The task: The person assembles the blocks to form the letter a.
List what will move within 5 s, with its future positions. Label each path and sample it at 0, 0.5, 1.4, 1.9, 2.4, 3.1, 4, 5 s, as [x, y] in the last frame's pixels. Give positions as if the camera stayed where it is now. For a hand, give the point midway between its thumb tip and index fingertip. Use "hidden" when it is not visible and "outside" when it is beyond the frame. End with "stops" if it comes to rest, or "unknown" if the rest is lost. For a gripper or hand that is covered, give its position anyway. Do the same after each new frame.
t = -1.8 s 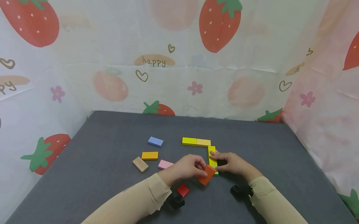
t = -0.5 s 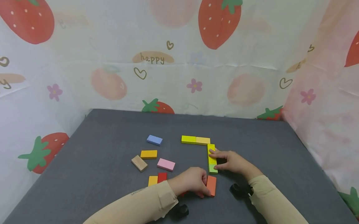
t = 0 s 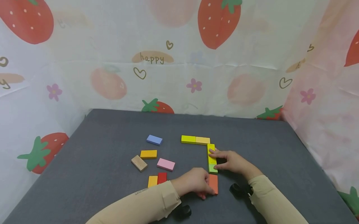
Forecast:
pink rectangular block: [165, 164] [165, 164] [165, 164] [165, 164] [165, 164] [165, 164] [167, 165] [194, 162]
left hand: [207, 186] [208, 184] [208, 184] [208, 184] [199, 171] [171, 157] [166, 161] [192, 157]

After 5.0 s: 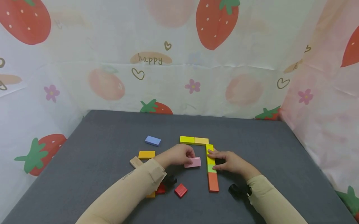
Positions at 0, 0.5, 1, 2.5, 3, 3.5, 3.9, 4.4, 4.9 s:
blue rectangular block: [153, 141] [153, 141] [153, 141] [153, 141] [153, 141] [154, 141] [155, 143] [156, 143] [169, 146]
left hand: [191, 157] [196, 159] [197, 160] [175, 144] [160, 138] [154, 137] [154, 141] [154, 141] [166, 143]

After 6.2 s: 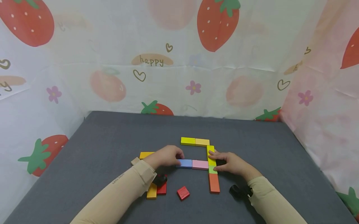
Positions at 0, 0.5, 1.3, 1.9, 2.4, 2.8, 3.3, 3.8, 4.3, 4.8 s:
red rectangular block: [163, 187] [163, 187] [163, 187] [163, 187] [162, 184] [163, 184] [164, 181] [167, 176] [171, 169] [170, 167]
left hand: [180, 159] [181, 161] [175, 160] [166, 169] [164, 178] [165, 180] [166, 176] [168, 165] [171, 159] [170, 158]

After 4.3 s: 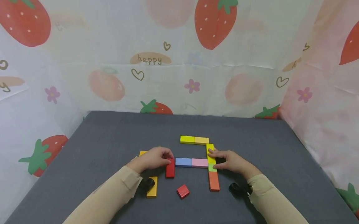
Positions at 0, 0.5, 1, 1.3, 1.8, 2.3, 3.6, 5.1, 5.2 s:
small red square block: [183, 191] [183, 191] [183, 191] [183, 191] [183, 191] [183, 191] [183, 194] [153, 164] [153, 164]
left hand: [170, 158] [170, 157] [170, 159] [169, 160] [169, 160] [172, 162] [182, 189] [155, 162] [155, 163]

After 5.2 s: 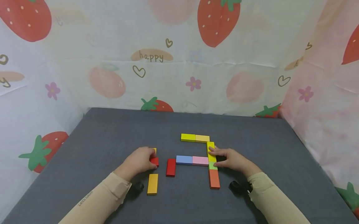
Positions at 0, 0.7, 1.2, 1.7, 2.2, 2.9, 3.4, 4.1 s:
golden yellow rectangular block: [153, 184] [153, 184] [153, 184] [164, 187] [170, 188] [172, 186] stops
left hand: [155, 160] [158, 172] [155, 180] [165, 183] [170, 185] [172, 183] stops

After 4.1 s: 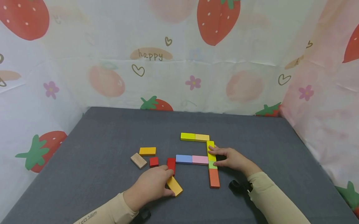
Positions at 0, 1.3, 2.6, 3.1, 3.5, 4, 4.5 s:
natural wood rectangular block: [139, 161] [140, 161] [139, 163] [140, 165] [146, 164] [167, 169] [185, 179]
left hand: [172, 182] [141, 155] [137, 161] [139, 162] [144, 159] [162, 164] [180, 174]

